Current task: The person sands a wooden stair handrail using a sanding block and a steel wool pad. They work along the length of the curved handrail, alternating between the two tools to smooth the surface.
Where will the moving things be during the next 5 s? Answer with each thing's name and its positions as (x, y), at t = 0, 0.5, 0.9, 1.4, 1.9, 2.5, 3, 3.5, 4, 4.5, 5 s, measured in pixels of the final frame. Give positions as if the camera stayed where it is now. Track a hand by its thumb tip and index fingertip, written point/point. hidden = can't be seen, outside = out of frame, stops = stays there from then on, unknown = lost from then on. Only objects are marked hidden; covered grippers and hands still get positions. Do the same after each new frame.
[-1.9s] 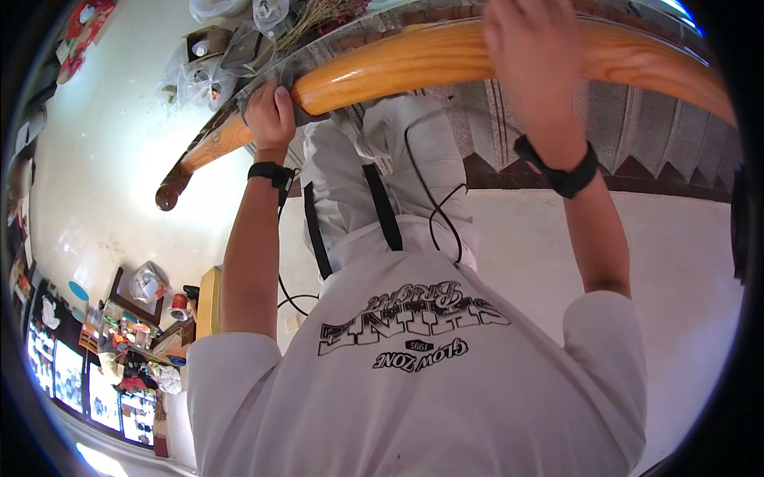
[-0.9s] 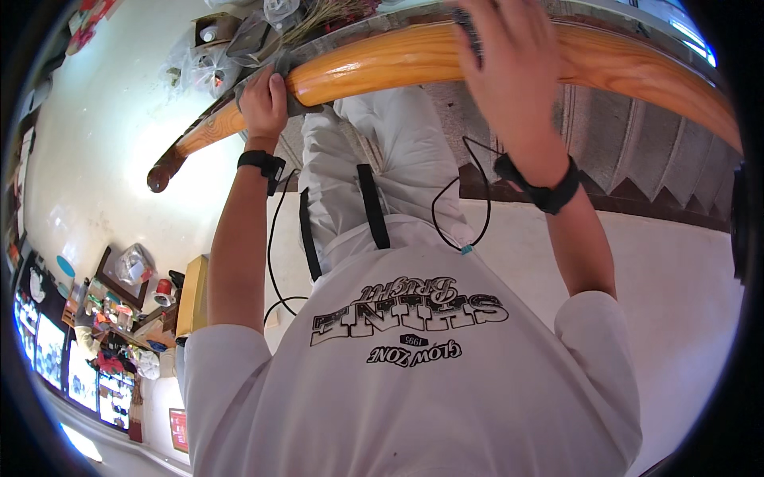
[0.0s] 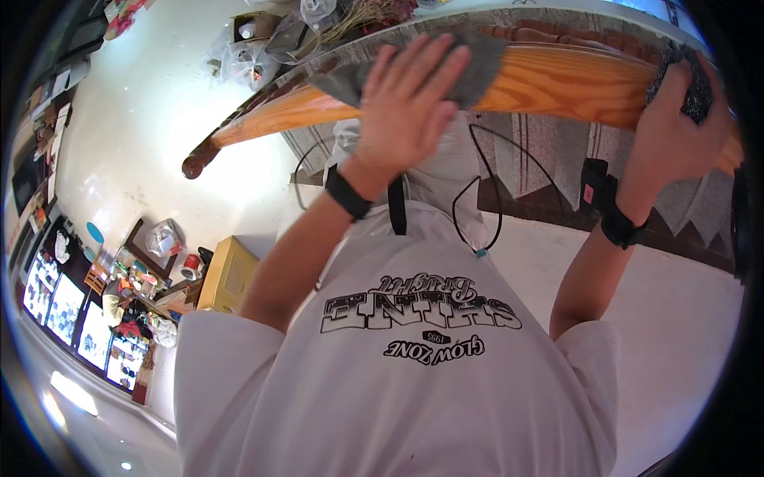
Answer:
gray cloth: (418, 69) (424, 70) (411, 72) (409, 97) (409, 97) (423, 89) (453, 80) (437, 65) (340, 88) (340, 92) (492, 65)
steel wool pad: (683, 81) (680, 75) (522, 53) (524, 78) (526, 82) (644, 98) (645, 86) (635, 67) (619, 74) (616, 84) (612, 79)
left hand: (457, 107)/(467, 53) (485, 140)/(511, 89) (482, 128)/(505, 88) (336, 25)/outside (369, 61)/(369, 20) (451, 88)/(461, 50) (482, 89)/(470, 41) (479, 77)/(461, 37) (356, 85)/(347, 73) (344, 93)/(344, 72) (536, 66)/(520, 60)
right hand: (681, 62)/(693, 55) (678, 55)/(691, 48) (522, 56)/(514, 20) (502, 71)/(502, 39) (511, 74)/(511, 42) (642, 66)/(661, 54) (655, 61)/(665, 49) (643, 47)/(650, 33) (628, 50)/(638, 33) (623, 57)/(635, 42) (624, 57)/(635, 42)

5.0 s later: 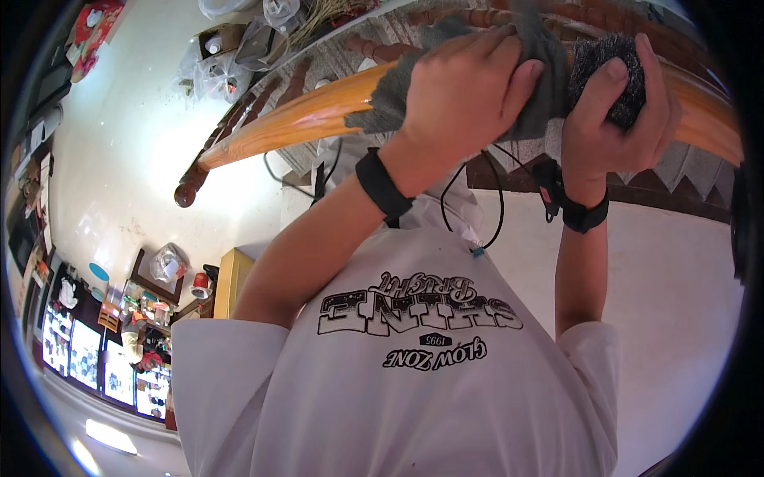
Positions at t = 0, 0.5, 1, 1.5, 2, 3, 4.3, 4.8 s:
gray cloth: (483, 74) (384, 94) (436, 84) (277, 126) (323, 114) (296, 115) (278, 122) (271, 126)
steel wool pad: (609, 79) (605, 81) (607, 68) (576, 57) (580, 58) (556, 67) (442, 79) (349, 101)
left hand: (526, 64)/(508, 57) (408, 104)/(379, 76) (511, 94)/(494, 36) (281, 119)/(272, 104) (348, 102)/(330, 80) (314, 115)/(292, 90) (300, 129)/(282, 112) (287, 127)/(272, 114)
right hand: (621, 56)/(632, 40) (617, 58)/(632, 43) (618, 42)/(631, 28) (583, 33)/(591, 15) (581, 30)/(590, 12) (571, 43)/(577, 15) (444, 64)/(437, 33) (346, 94)/(331, 70)

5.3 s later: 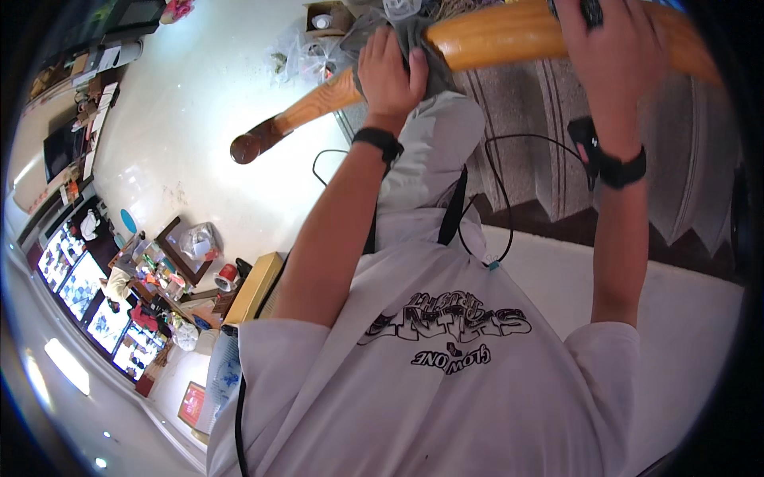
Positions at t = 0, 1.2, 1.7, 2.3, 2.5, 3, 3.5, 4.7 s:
gray cloth: (406, 50) (355, 77) (421, 62) (350, 85) (344, 88) (438, 43) (335, 90) (292, 112)
steel wool pad: (583, 10) outside (516, 11) (519, 12) (520, 11) (522, 9) (514, 9) (342, 80)
left hand: (423, 53)/(402, 34) (367, 84)/(352, 64) (454, 32)/(437, 28) (352, 73)/(354, 68) (347, 91)/(341, 75) (467, 60)/(447, 39) (342, 94)/(331, 77) (294, 118)/(291, 107)
right hand: outside outside outside (528, 0)/outside (521, 1)/outside (535, 3)/outside outside (343, 73)/(330, 56)

